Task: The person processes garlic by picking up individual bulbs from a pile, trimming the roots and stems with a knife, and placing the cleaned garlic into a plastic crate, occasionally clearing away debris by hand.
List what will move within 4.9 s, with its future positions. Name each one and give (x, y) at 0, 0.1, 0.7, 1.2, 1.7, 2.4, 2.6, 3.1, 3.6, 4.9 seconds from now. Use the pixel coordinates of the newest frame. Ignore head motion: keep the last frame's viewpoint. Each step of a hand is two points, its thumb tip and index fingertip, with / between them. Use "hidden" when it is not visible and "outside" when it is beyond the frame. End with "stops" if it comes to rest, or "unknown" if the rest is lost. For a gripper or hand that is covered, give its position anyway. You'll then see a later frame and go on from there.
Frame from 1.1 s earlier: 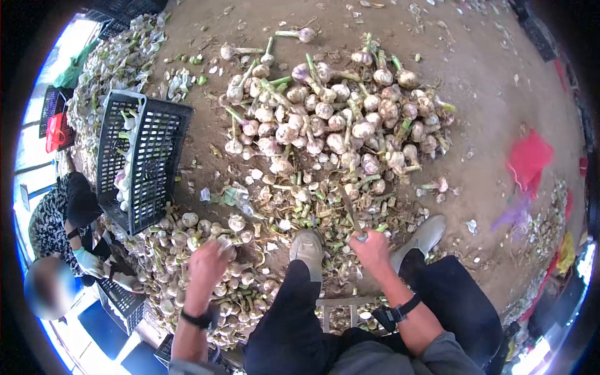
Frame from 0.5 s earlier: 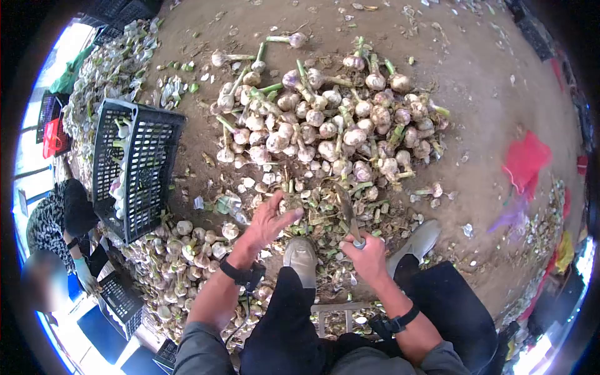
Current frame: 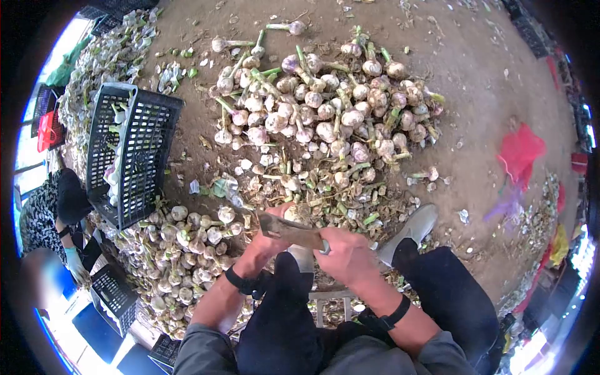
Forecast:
broad-bladed knife: (293, 232) (293, 234) (347, 204) (333, 200) (340, 215) (347, 210) (342, 196) (351, 207) (293, 246) (325, 210)
whitish garlic bulb with green stem: (296, 215) (296, 218) (295, 227) (303, 221) (289, 224) hidden hidden hidden hidden hidden
pinkish-white garlic bulb: (258, 136) (258, 136) (258, 136) (258, 136) (258, 136) (258, 136) (262, 157) (277, 216) (291, 231) (303, 236)
left hand: (298, 230)/(293, 204) (302, 237)/(298, 209) (312, 245)/(302, 225) (310, 224)/(308, 202) (300, 220)/(295, 211) (257, 148)/(263, 130) (267, 157)/(267, 137) (287, 230)/(285, 207) (304, 252)/(298, 229) (302, 236)/(298, 205)
right hand: (317, 247)/(325, 239) (316, 249)/(325, 243) (340, 229)/(346, 230) (317, 234)/(318, 225) (332, 231)/(336, 224) (335, 232)/(345, 228) (342, 228)/(354, 227) (342, 223)/(349, 229) (313, 256)/(321, 249) (313, 237)/(310, 240)

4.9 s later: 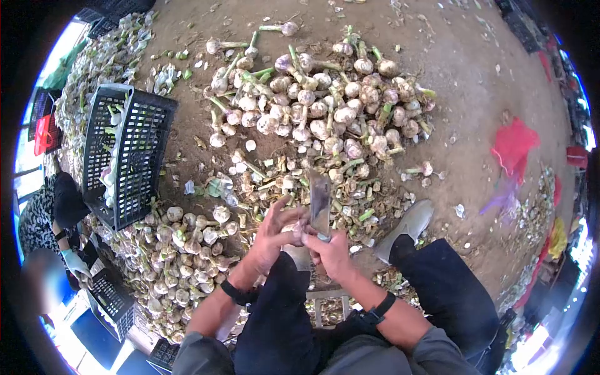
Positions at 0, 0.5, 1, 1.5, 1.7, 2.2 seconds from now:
broad-bladed knife: (320, 204) (317, 212) (347, 197) (371, 195) stops
pinkish-white garlic bulb: (298, 231) (283, 233) hidden hidden hidden hidden
left hand: (296, 230)/(292, 200) (290, 226)/(292, 216) (241, 228)/(239, 223) (264, 172)/(257, 162) (244, 156)/(233, 147) (241, 139)/(224, 117)
right hand: (308, 232)/(305, 235) (321, 236)/(325, 230) (341, 221)/(344, 220) (361, 216)/(361, 215) (360, 214)/(360, 212) (360, 211)/(361, 209)

